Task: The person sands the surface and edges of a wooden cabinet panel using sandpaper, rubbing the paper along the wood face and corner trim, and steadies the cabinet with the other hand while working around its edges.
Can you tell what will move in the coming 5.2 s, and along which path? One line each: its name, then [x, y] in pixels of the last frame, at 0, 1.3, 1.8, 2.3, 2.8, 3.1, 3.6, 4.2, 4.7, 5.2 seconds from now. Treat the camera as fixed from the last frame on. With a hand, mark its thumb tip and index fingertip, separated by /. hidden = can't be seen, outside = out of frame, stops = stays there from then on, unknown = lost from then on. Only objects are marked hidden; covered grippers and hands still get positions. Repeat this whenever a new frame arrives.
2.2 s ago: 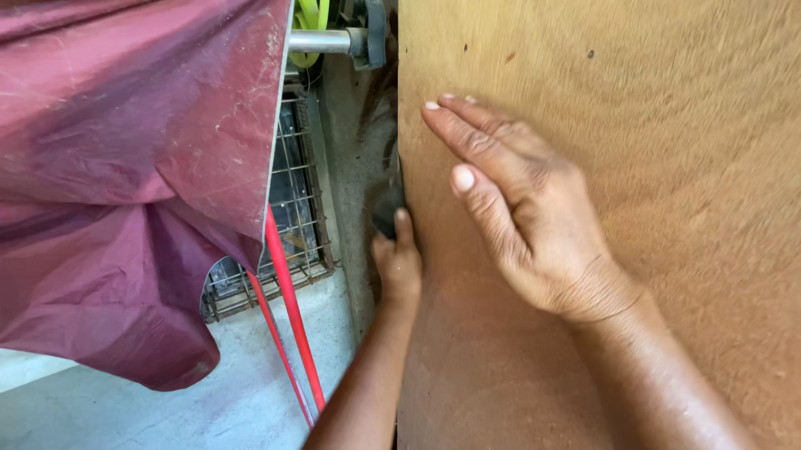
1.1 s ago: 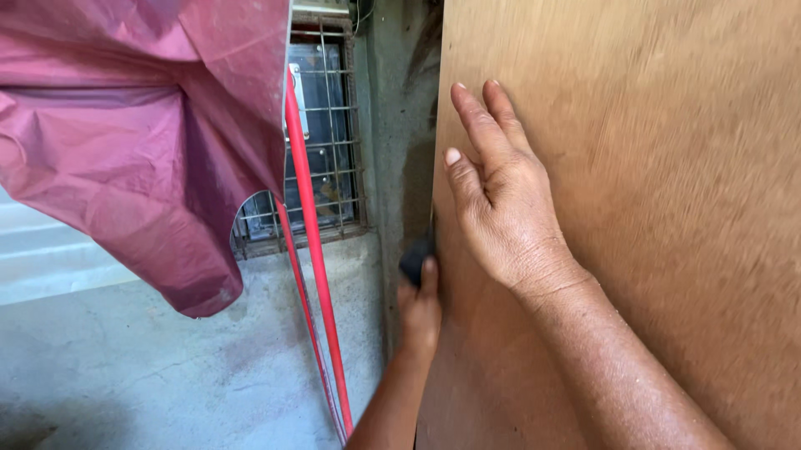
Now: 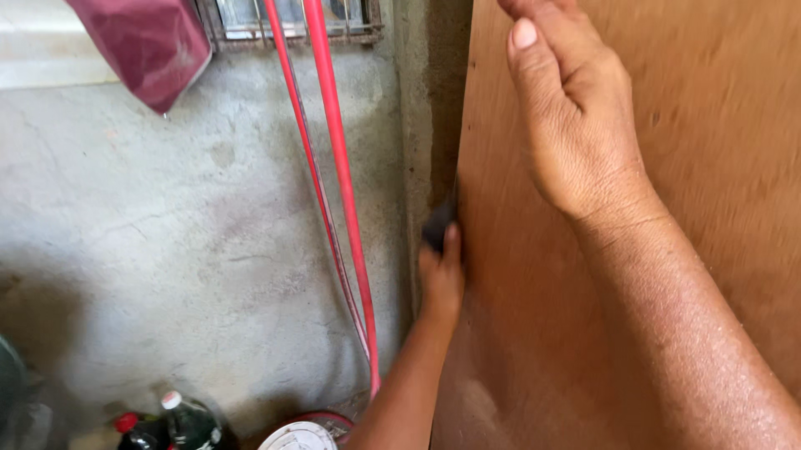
folded gray sandpaper sheet: [438, 225] [441, 338] [440, 330] [443, 330] [448, 348] [447, 356] [440, 361] [435, 395] [431, 403] [433, 407]
left hand: [454, 220]/[456, 216] [450, 336]/[450, 327] [447, 325]/[456, 324] [456, 318]/[458, 328] [455, 346]/[452, 327] [456, 364]/[457, 343] [447, 362]/[454, 346] [438, 388]/[450, 393] [440, 395]/[441, 404] [439, 394]/[444, 405]
right hand: [521, 34]/outside [455, 238]/[451, 190] [460, 322]/[437, 274] [503, 269]/[489, 228] [494, 280]/[492, 250] [494, 286]/[490, 260] [471, 306]/[467, 284] [465, 320]/[462, 296] [462, 319]/[455, 298] [469, 332]/[457, 304]

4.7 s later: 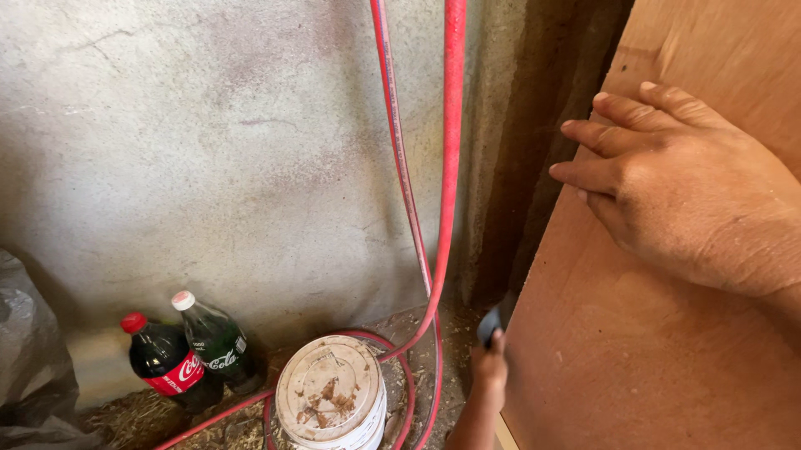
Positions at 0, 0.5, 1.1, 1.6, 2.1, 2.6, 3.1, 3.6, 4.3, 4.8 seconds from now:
folded gray sandpaper sheet: [491, 324] [494, 328] [486, 340] [502, 318] [494, 317] [497, 320] [487, 328] [479, 341] [486, 318] [488, 312]
left hand: [503, 315]/[502, 326] [502, 314]/[506, 327] [497, 329]/[493, 329] [515, 316]/[504, 294] [503, 308]/[517, 319] [514, 314]/[516, 295] [497, 324]/[510, 326] [487, 336]/[499, 338] [493, 320]/[500, 333] [498, 314]/[502, 328]
right hand: [589, 194]/[573, 166] [596, 214]/[574, 176] [579, 199]/[558, 171] [568, 200]/[547, 172] [566, 196]/[545, 170] [565, 197]/[543, 171] [566, 196]/[547, 172] [548, 235]/[517, 203] [541, 249]/[518, 218] [529, 264]/[507, 238]

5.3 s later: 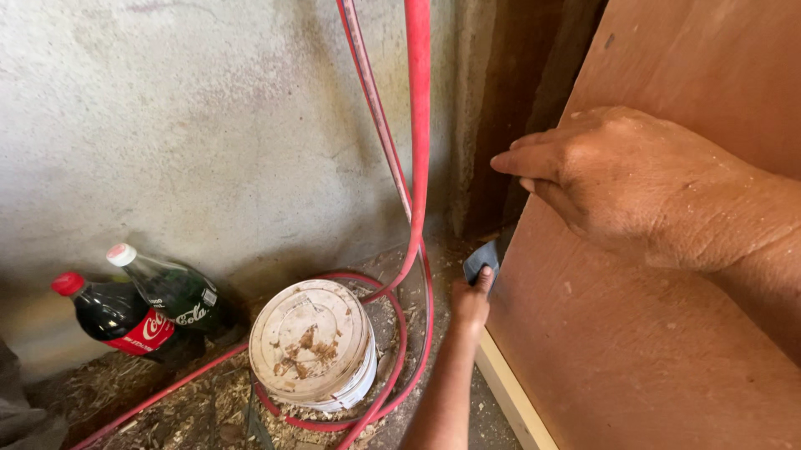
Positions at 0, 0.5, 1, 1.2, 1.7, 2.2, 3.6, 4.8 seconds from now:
folded gray sandpaper sheet: [481, 261] [473, 301] [470, 305] [464, 325] [462, 310] [456, 309] [466, 298] [476, 317]
left hand: [496, 251]/[495, 273] [485, 289]/[480, 303] [484, 301]/[477, 316] [477, 320]/[478, 310] [465, 299]/[461, 297] [468, 308]/[475, 318] [470, 296]/[461, 309] [479, 317]/[480, 318]
right hand: [537, 189]/[510, 163] [534, 189]/[510, 158] [525, 182]/[504, 158] [536, 186]/[511, 166] [528, 185]/[503, 169] [524, 189]/[505, 169] [525, 207]/[512, 184] [522, 234]/[514, 220]

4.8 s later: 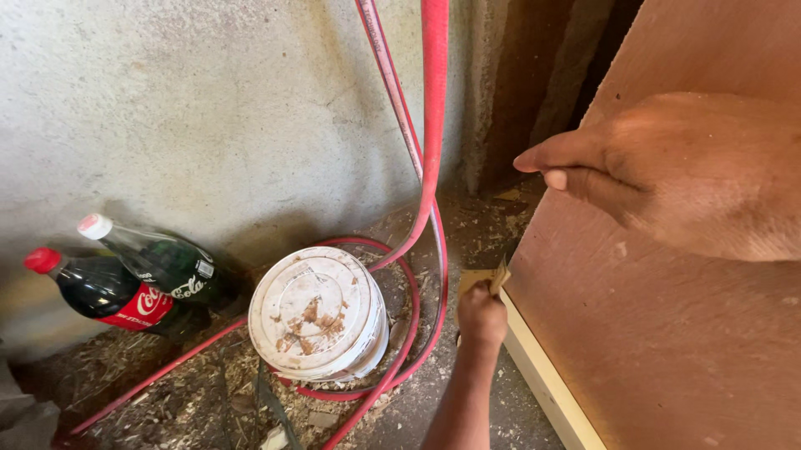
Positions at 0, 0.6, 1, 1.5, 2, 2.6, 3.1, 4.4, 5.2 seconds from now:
folded gray sandpaper sheet: [492, 280] [491, 255] [466, 274] [475, 294] [505, 290] [492, 269] [495, 253] [521, 178] [496, 246]
left hand: [495, 280]/[496, 281] [488, 267]/[488, 277] [476, 278]/[487, 287] [491, 287]/[499, 296] [513, 297]/[485, 281] [503, 284]/[481, 269] [510, 254]/[527, 258] [536, 186]/[535, 198] [516, 239]/[516, 251]
right hand: [557, 178]/[543, 164] [553, 173]/[540, 158] [557, 176]/[539, 163] [555, 181]/[544, 164] [563, 183]/[542, 162] [550, 193]/[529, 166] [545, 169]/[525, 142] [556, 102]/[529, 62] [552, 108]/[531, 66]

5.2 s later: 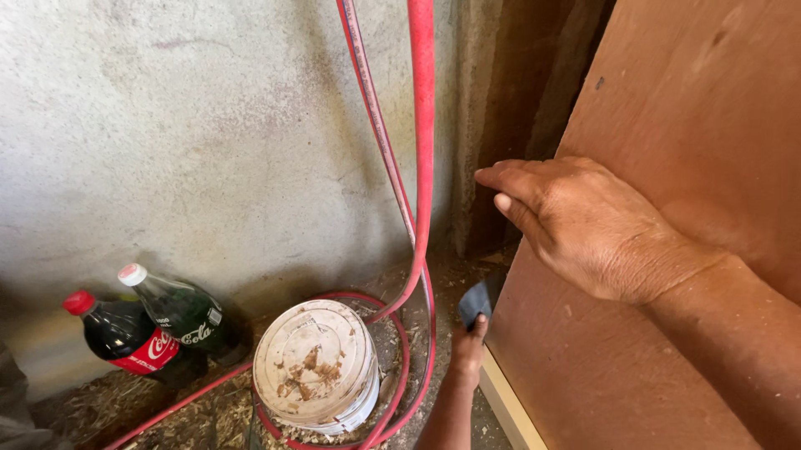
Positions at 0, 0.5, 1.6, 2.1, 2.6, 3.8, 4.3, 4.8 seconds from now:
folded gray sandpaper sheet: [476, 304] [484, 287] [518, 152] [528, 111] [541, 54] [504, 184] [541, 5] outside
left hand: [493, 298]/[494, 309] [497, 280]/[493, 280] [536, 159]/[532, 174] [545, 143]/[548, 165] [567, 71]/[565, 109] [515, 192]/[521, 217] [566, 29]/[563, 61] outside
right hand: [496, 200]/[484, 169] [515, 161]/[504, 107] outside outside outside outside outside outside

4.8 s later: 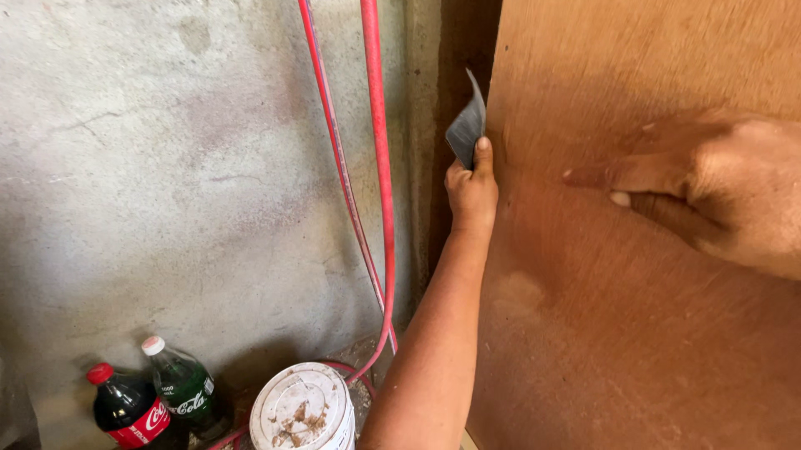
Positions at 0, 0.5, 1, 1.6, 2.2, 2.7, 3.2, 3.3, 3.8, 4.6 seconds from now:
folded gray sandpaper sheet: [467, 125] [468, 114] [454, 214] [450, 224] [456, 213] [456, 209] [448, 209] [457, 173] [456, 204] outside
left hand: [485, 138]/[491, 148] [487, 122]/[492, 149] [468, 218]/[465, 246] [465, 227]/[467, 247] [465, 218]/[480, 240] [471, 203]/[473, 223] [463, 198]/[472, 212] [478, 163]/[477, 194] [471, 193]/[478, 210] outside/[506, 15]
right hand: [607, 208]/[573, 179] [605, 190]/[576, 165] [598, 190]/[566, 157] [608, 187]/[576, 161] [606, 190]/[578, 162] [606, 195]/[577, 166] [603, 200]/[562, 158] [600, 199]/[561, 156] [590, 182]/[563, 125] [587, 166]/[558, 108]

